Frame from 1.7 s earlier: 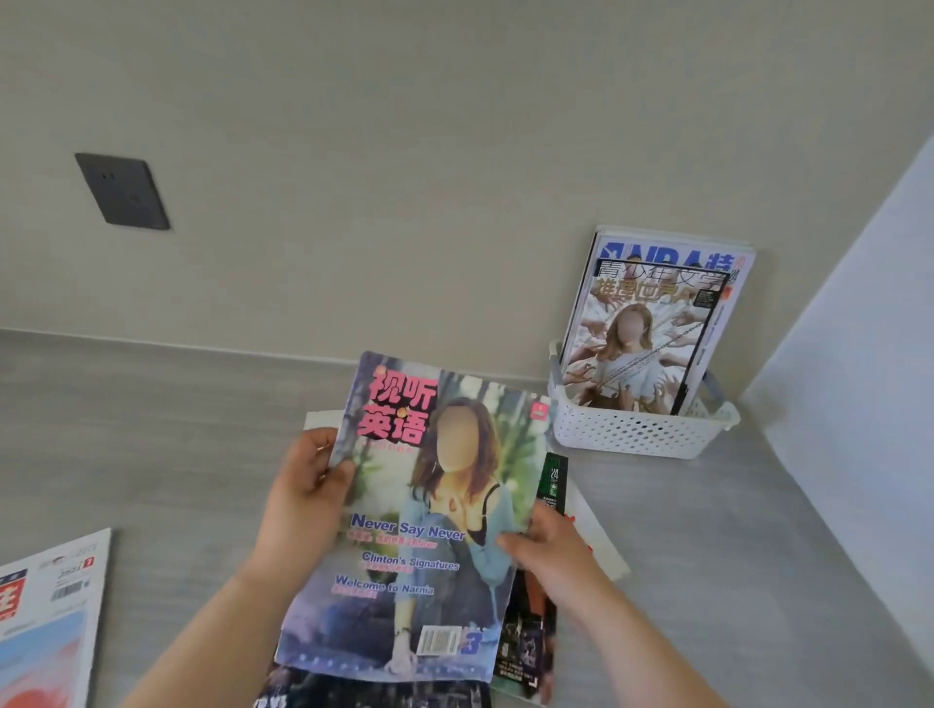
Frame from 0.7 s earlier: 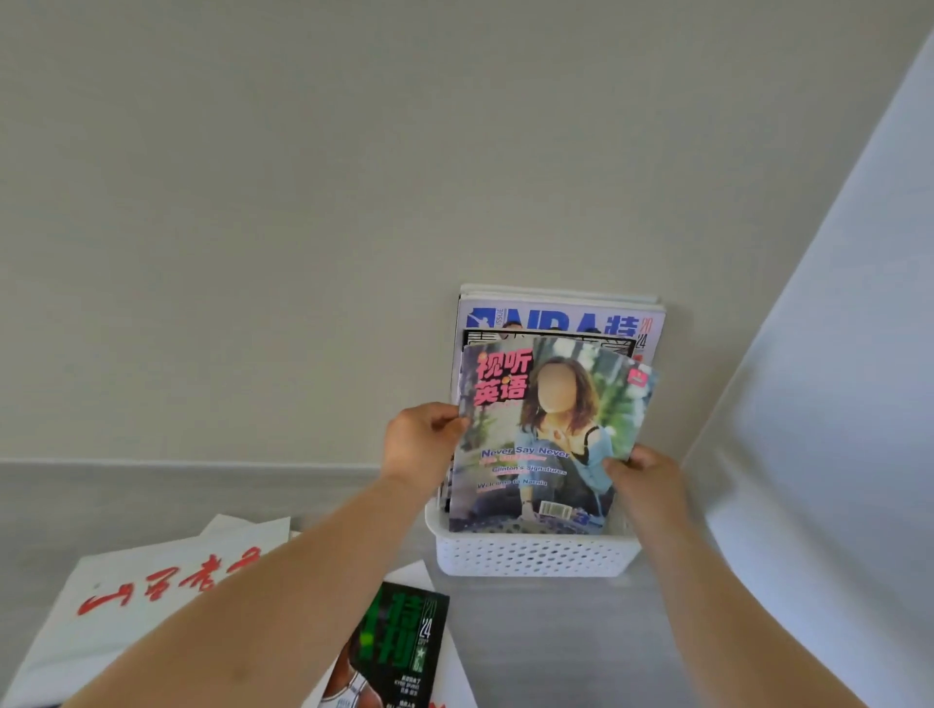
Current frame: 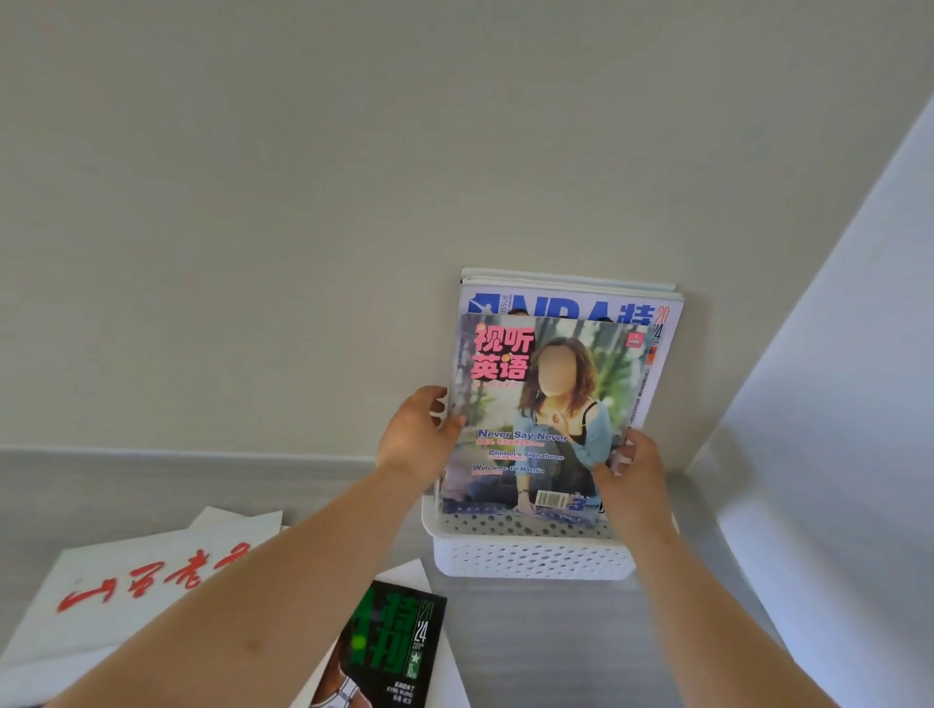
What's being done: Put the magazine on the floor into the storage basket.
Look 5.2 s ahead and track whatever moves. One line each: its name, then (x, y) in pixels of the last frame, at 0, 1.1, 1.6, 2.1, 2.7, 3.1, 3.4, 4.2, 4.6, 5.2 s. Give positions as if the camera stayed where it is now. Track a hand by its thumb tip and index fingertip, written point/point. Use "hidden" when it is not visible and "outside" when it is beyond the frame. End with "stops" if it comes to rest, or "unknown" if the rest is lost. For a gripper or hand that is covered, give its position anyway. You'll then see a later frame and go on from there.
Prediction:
magazine with woman and pink title: (543, 419) (612, 377) (612, 377) (612, 377) (612, 377) hidden hidden hidden hidden hidden
dark NBA magazine with blue title: hidden outside outside (176, 706) (596, 397) (578, 421) (567, 419) (557, 412) (560, 402) (560, 402)
white magazine with autumn forest cover: hidden (47, 706) (47, 706) (47, 706) (47, 706) (47, 706) (47, 706) (47, 706) (47, 706) outside
left hand: (458, 408)/(444, 385) outside outside (31, 605)/outside (469, 392)/(489, 380) (479, 409)/(487, 400) (473, 400)/(476, 394) (476, 409)/(452, 374) (212, 622)/(232, 578) outside
right hand: (596, 461)/(607, 433) outside outside (444, 640)/(443, 693) (685, 412)/(692, 442) (644, 437)/(646, 443) (632, 429)/(632, 429) (601, 433)/(646, 399) (552, 542)/(600, 474) outside

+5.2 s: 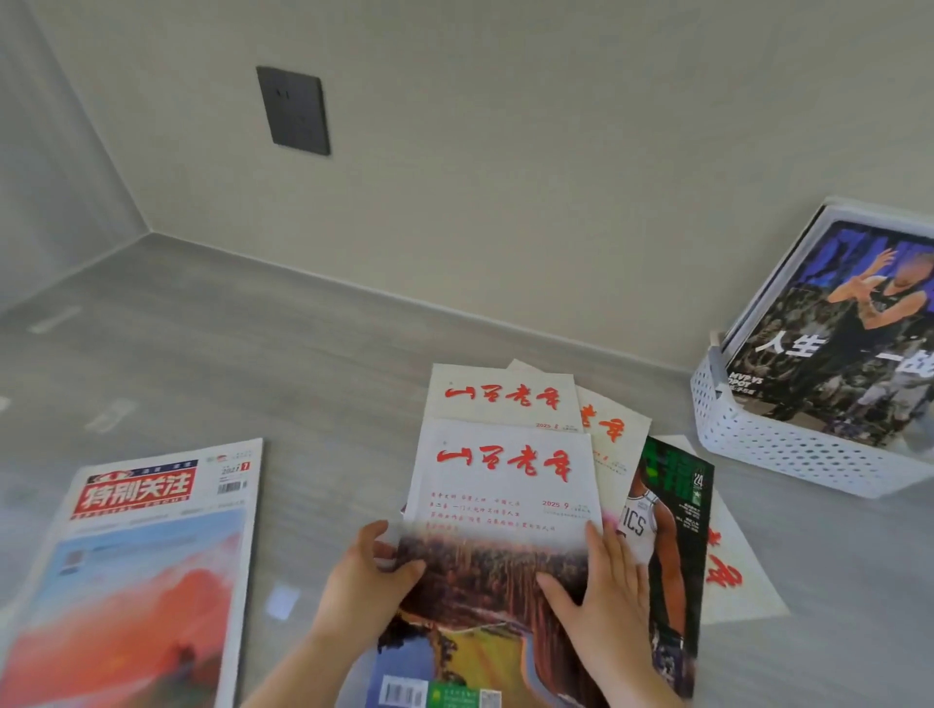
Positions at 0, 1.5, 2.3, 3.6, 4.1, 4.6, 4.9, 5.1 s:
white magazine with autumn forest cover: (493, 569) outside (883, 350) (883, 338) stops
white magazine with green lotus pond cover: (501, 400) (501, 400) (501, 400) (504, 474) (500, 468) (539, 420) (638, 370) (748, 327)
left hand: (419, 558)/(386, 521) (819, 268)/(850, 248) (765, 342)/(767, 331) (445, 486)/(425, 460) (435, 469)/(427, 452) (450, 441)/(466, 409) (514, 412)/(537, 381) (622, 347)/(625, 310)
right hand: (537, 557)/(593, 506) outside outside (639, 521)/(633, 484) (543, 534)/(572, 485) (589, 490)/(606, 460) (708, 444)/(706, 417) (850, 398)/(851, 367)

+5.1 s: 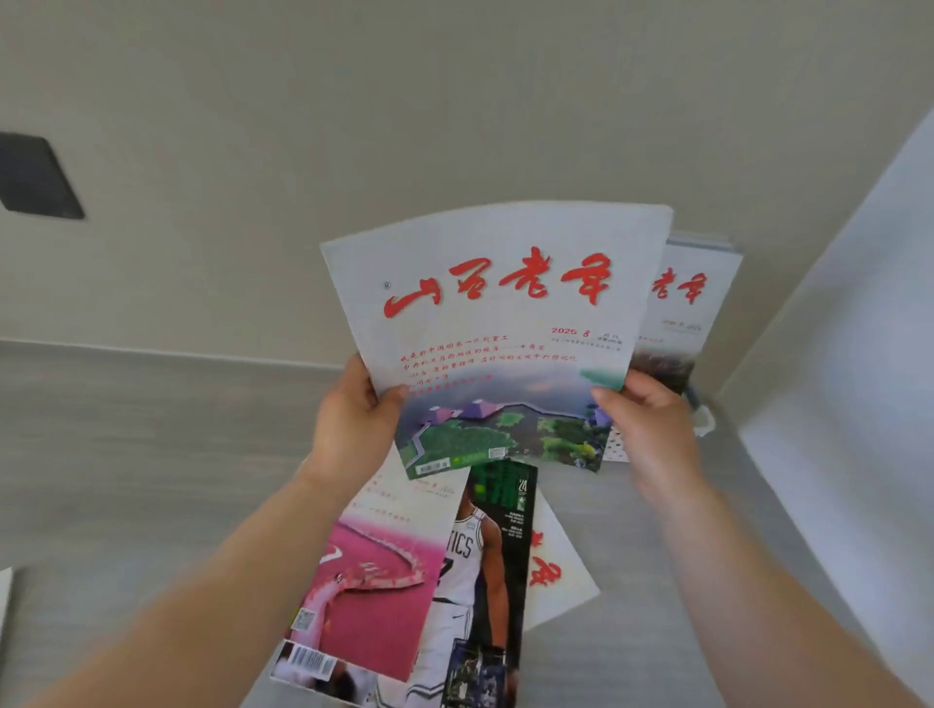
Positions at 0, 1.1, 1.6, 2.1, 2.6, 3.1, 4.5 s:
white magazine with green lotus pond cover: (504, 343) (633, 336) (632, 330) (632, 330) (632, 330) (632, 330) hidden
white magazine with pink lake cover: (387, 555) (387, 555) (387, 555) (390, 527) (345, 535) (352, 478) (659, 327)
left hand: (392, 382)/(392, 346) (552, 336)/(547, 327) (543, 351)/(517, 328) (310, 553)/(263, 517) (289, 560)/(269, 541) (275, 496)/(268, 494) (558, 369)/(555, 367)
right hand: (590, 391)/(581, 365) (680, 367)/(672, 348) (687, 377)/(708, 358) (487, 544)/(499, 496) (419, 532)/(434, 500) (443, 484)/(439, 465) (726, 345)/(725, 335)

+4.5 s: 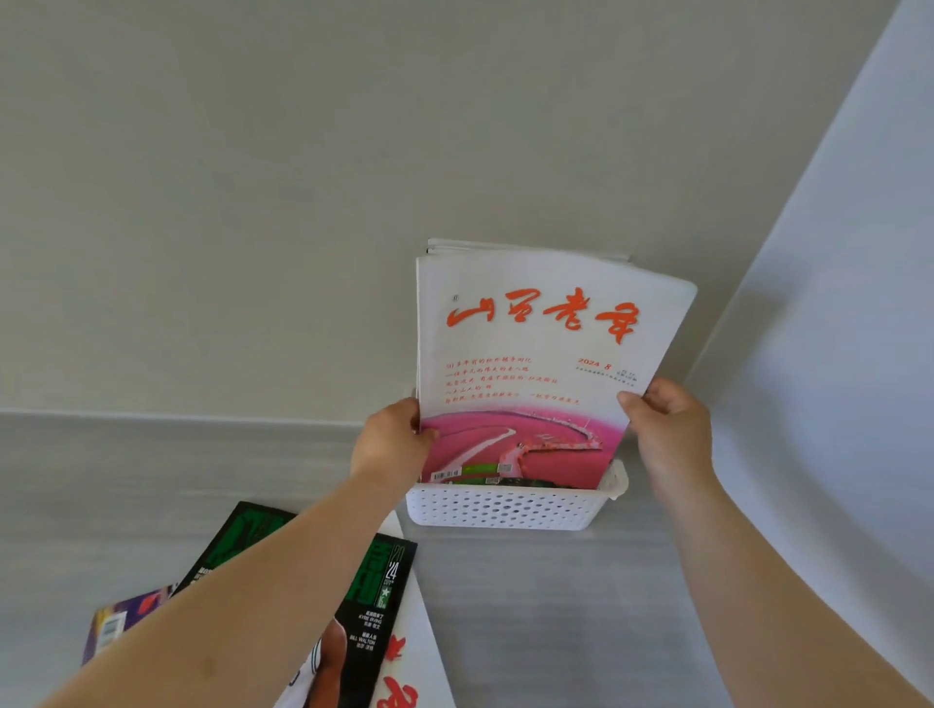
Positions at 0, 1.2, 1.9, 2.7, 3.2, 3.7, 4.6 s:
green NBA Celtics magazine: (314, 628) (314, 628) outside outside (212, 572) (479, 320) (525, 389)
left hand: (427, 424)/(428, 421) (390, 443)/(386, 434) outside outside (39, 665)/(28, 641) (357, 382)/(359, 359) (425, 422)/(425, 417)
right hand: (622, 391)/(616, 381) (574, 446)/(594, 409) outside/(319, 610) (282, 680)/(350, 613) (362, 565)/(345, 532) (579, 314)/(584, 296) (599, 381)/(594, 368)

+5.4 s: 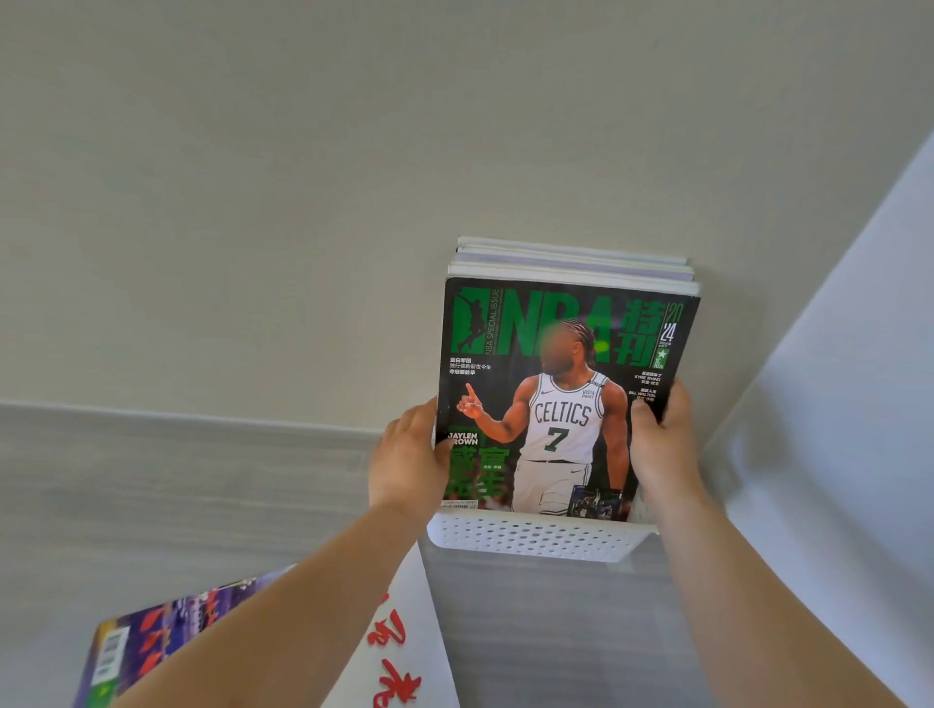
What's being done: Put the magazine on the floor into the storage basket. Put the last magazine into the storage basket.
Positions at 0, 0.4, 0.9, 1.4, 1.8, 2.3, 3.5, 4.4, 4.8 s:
white magazine with purple night scene: (299, 657) (299, 657) outside outside (208, 692) (543, 325) (556, 397) (381, 464) (381, 464)
left hand: (441, 433)/(440, 395) (351, 513)/(340, 460) (209, 667)/(202, 569) (134, 649)/(121, 647) (114, 660)/(84, 671) (373, 413)/(380, 390) (457, 433)/(426, 368) outside outside
right hand: (638, 400)/(648, 365) (628, 464)/(673, 426) outside/(420, 689) outside/(440, 697) outside (653, 418)/(650, 386) (604, 441)/(640, 398) outside/(59, 679) outside

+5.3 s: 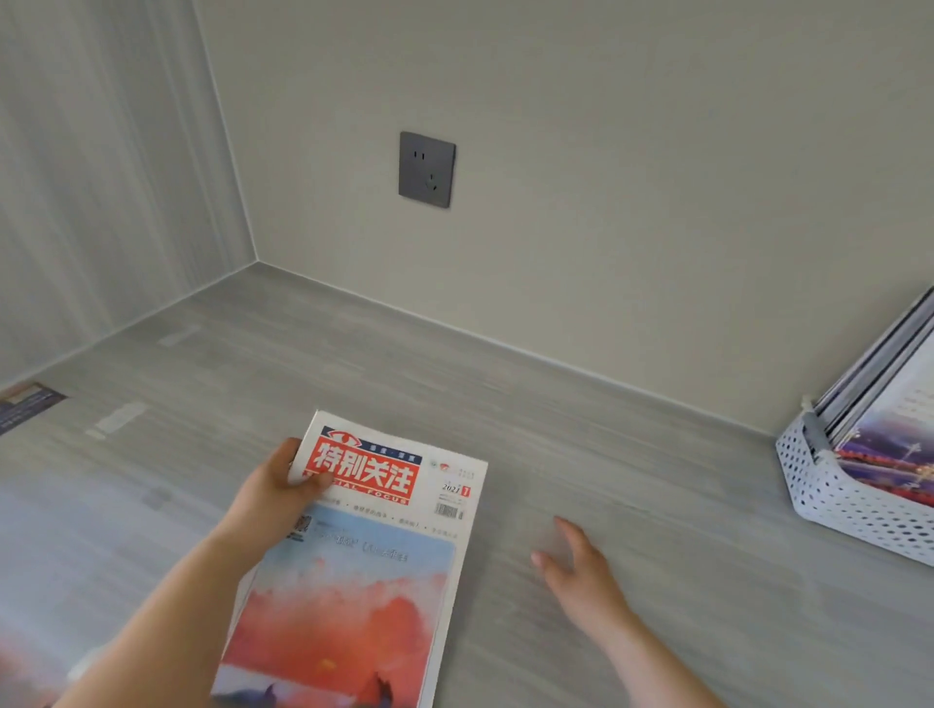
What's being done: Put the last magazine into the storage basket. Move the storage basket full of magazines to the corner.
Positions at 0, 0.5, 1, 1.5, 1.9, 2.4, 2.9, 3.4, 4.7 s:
white magazine with purple night scene: (897, 431) (897, 431) (897, 431) (897, 431) (897, 431) (897, 431) outside outside hidden
Special Focus magazine with red sunset cover: (358, 577) (644, 464) outside outside outside outside (932, 438) outside outside
white perforated storage basket: (868, 504) (868, 504) (868, 504) (868, 504) (868, 504) (887, 535) (881, 538) (889, 555) outside
left hand: (327, 471)/(327, 459) (561, 372)/(566, 362) (842, 425)/(870, 426) (909, 409)/(910, 410) (857, 439)/(864, 434) (846, 468)/(806, 444) (834, 466)/(816, 450) (836, 460)/(829, 459) outside
right hand: (533, 547)/(552, 509) (680, 488)/(675, 484) outside outside outside outside outside outside outside

